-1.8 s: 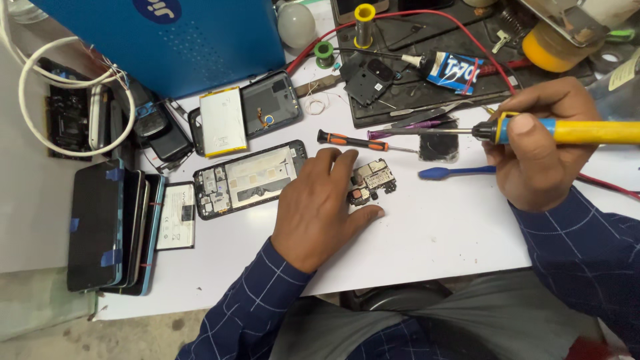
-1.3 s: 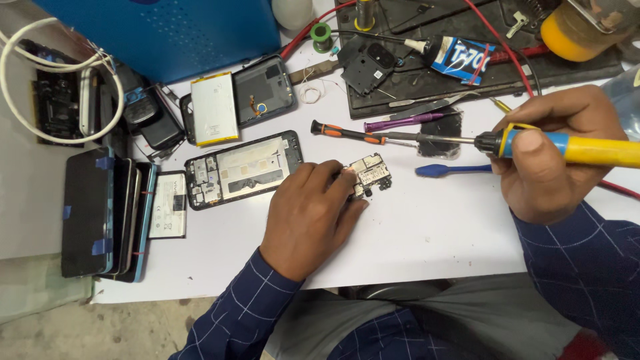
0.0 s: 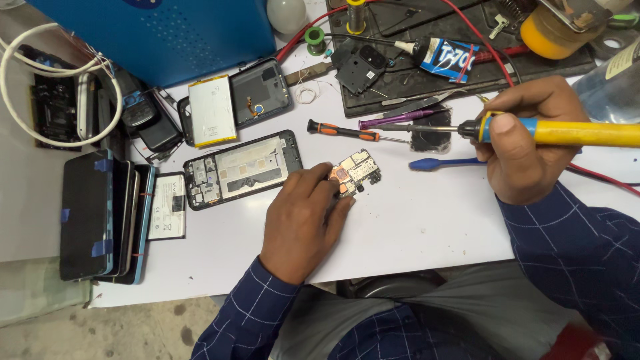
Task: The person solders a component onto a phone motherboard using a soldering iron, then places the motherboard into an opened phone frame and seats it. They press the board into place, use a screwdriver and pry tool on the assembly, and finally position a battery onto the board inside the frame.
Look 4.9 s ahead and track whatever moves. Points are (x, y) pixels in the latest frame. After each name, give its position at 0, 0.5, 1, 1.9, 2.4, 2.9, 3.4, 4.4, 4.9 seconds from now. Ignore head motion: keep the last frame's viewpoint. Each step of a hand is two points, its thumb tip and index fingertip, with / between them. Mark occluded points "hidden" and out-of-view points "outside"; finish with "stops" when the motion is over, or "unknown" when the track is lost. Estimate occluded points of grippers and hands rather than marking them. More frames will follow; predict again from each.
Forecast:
yellow and blue soldering iron: (496, 129) (498, 128) (506, 128) (498, 123) outside outside outside outside outside
phone motherboard: (355, 173) (355, 172) (355, 176) (358, 178) (374, 185) outside outside outside outside
left hand: (347, 201)/(335, 182) (350, 191)/(329, 163) (357, 198)/(328, 177) (332, 182)/(338, 171) (345, 196)/(350, 185) (628, 244)/(634, 228) outside outside outside
right hand: (506, 118)/(503, 101) (508, 117)/(505, 101) (515, 117)/(512, 100) (512, 110)/(509, 102) outside outside outside unknown

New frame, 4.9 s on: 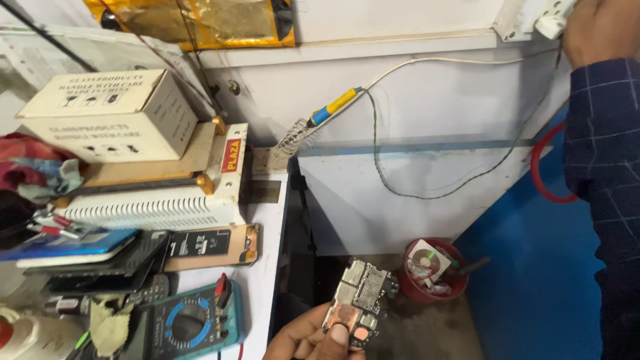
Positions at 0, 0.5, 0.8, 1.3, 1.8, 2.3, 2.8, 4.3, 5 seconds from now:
phone motherboard: (359, 300) outside outside outside outside outside outside outside outside
left hand: (339, 319)/(339, 307) outside outside outside outside outside outside outside outside

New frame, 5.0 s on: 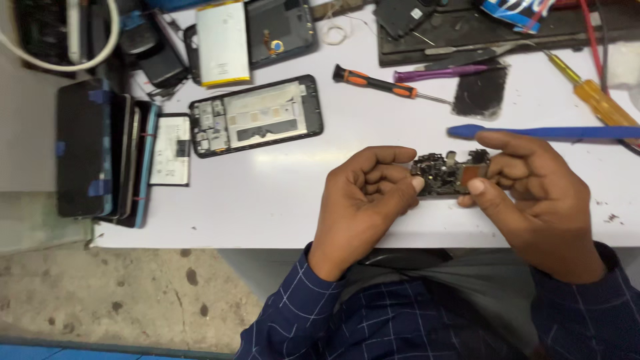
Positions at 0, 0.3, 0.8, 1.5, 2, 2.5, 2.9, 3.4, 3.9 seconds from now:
phone motherboard: (450, 173) (452, 173) (464, 162) (466, 165) (437, 182) (426, 177) (418, 183) (429, 204) (430, 213)
opened black phone frame with silver interior: (256, 116) (256, 116) (304, 139) (392, 166) stops
left hand: (416, 184)/(413, 155) (369, 173)/(362, 143) (338, 174)/(347, 163) (424, 189)/(411, 152) (405, 186)/(408, 164) (420, 195)/(410, 160) (410, 204)/(404, 159) (416, 223)/(421, 174) (418, 233)/(428, 180)
right hand: (473, 184)/(481, 140) (481, 182)/(480, 145) (496, 171)/(499, 136) (504, 169)/(507, 130) (478, 187)/(475, 162) (452, 207)/(459, 199) (428, 230)/(455, 169) (436, 216)/(449, 155) (445, 195)/(443, 175)

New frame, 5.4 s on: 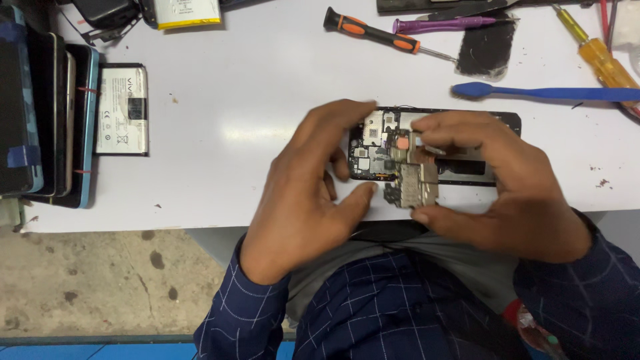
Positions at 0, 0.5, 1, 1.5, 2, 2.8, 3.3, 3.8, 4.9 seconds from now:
phone motherboard: (412, 170) (409, 153) (418, 168) (412, 157) (398, 155) (377, 145) (378, 138) (379, 137) (384, 141)
left hand: (368, 192)/(371, 105) (387, 172)/(381, 157) (400, 214)/(406, 165) (393, 198)/(398, 171) (384, 191)/(392, 170) (361, 189)/(342, 135) (362, 178)/(353, 144) (359, 173)/(352, 146) (364, 160)/(356, 138)
right hand: (418, 217)/(427, 139) (468, 153)/(455, 124) (452, 161)/(433, 173) (462, 150)/(444, 117) (404, 205)/(427, 115) (399, 184)/(396, 102) (398, 173)/(398, 93) (399, 175)/(402, 93) (419, 187)/(411, 145)

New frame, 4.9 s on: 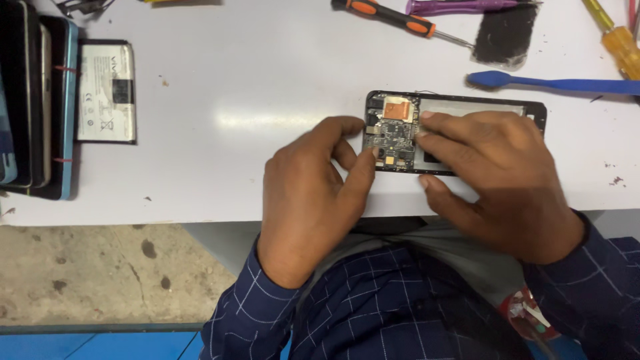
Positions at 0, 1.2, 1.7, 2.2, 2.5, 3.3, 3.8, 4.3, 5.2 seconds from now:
left hand: (370, 153)/(362, 129) (368, 135)/(372, 102) (379, 146)/(374, 109) (378, 143)/(366, 89) (378, 142)/(368, 91) (385, 160)/(370, 93) (388, 155)/(372, 88) (381, 157)/(379, 102) (383, 156)/(377, 96)
right hand: (426, 182)/(420, 138) (410, 186)/(401, 137) (407, 187)/(390, 133) (426, 190)/(411, 144) (425, 190)/(408, 150) (428, 198)/(409, 173) (424, 196)/(414, 144) (403, 190)/(390, 131) (402, 183)/(388, 123)

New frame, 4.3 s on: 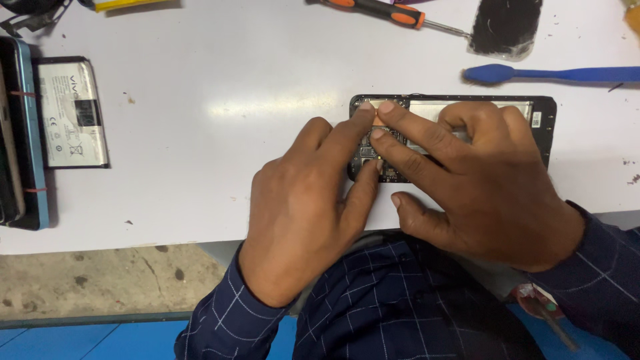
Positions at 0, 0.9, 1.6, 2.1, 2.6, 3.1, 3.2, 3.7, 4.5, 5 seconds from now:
left hand: (370, 166)/(365, 107) (372, 166)/(362, 101) (355, 167)/(353, 97) (340, 151)/(332, 110) (351, 135)/(340, 138) (352, 133)/(342, 141) (352, 131)/(342, 140) (390, 86)/(367, 75) (382, 117)/(379, 99) (383, 93)/(380, 100)
right hand: (396, 197)/(380, 135) (396, 190)/(376, 128) (406, 184)/(382, 134) (415, 183)/(391, 147) (419, 176)/(401, 135) (452, 131)/(442, 93) (453, 118)/(443, 83) (438, 105)/(423, 84) (462, 128)/(430, 105) (451, 121)/(430, 99)

